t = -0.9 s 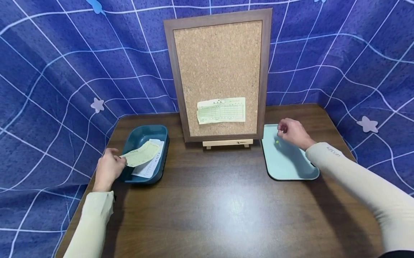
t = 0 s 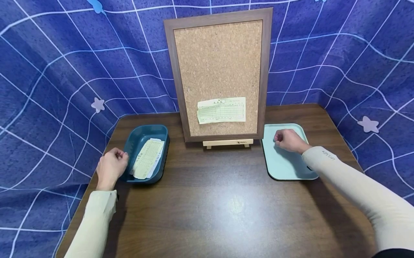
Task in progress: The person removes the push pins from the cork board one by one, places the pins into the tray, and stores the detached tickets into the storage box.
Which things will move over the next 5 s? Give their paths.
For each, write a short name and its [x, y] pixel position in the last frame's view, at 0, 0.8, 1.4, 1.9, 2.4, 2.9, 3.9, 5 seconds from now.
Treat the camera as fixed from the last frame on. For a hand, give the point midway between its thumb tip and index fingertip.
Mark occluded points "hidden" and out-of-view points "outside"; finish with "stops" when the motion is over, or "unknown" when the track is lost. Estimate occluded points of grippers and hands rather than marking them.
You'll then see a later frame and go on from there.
left hand: [119, 155] [133, 145] [148, 139] [164, 132] [180, 123] [185, 119] [193, 111] [195, 109]
right hand: [273, 142] [271, 131] [263, 124] [257, 120] [249, 121] [240, 118] [228, 109] [220, 103]

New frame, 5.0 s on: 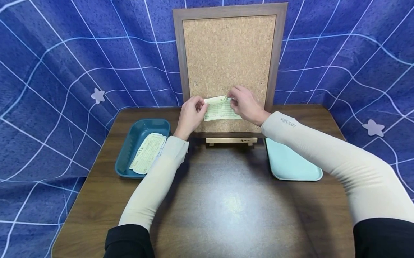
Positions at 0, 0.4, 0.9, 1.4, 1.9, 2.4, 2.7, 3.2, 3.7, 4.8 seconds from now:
creased pale green paper ticket: [224, 108] [224, 108] [224, 108] [224, 108] [222, 106] [212, 104] [207, 104] [198, 102] [186, 105] [155, 119]
small push pin: [228, 98] hidden hidden hidden [234, 99] [242, 100] [247, 100] [254, 97] [263, 99] [274, 111]
left hand: [201, 105] [201, 104] [201, 104] [201, 104] [196, 101] [184, 102] [178, 102] [169, 101] [156, 102] [123, 114]
right hand: [227, 100] [225, 100] [225, 100] [226, 100] [231, 101] [240, 101] [245, 100] [253, 97] [262, 100] [273, 109]

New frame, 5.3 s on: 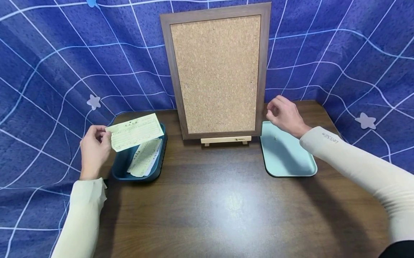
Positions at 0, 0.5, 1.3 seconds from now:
creased pale green paper ticket: [135, 132] [127, 141] [140, 149]
small push pin: [268, 112] [272, 116] [274, 134]
left hand: [101, 130] [94, 141] [119, 153]
right hand: [266, 110] [269, 115] [272, 134]

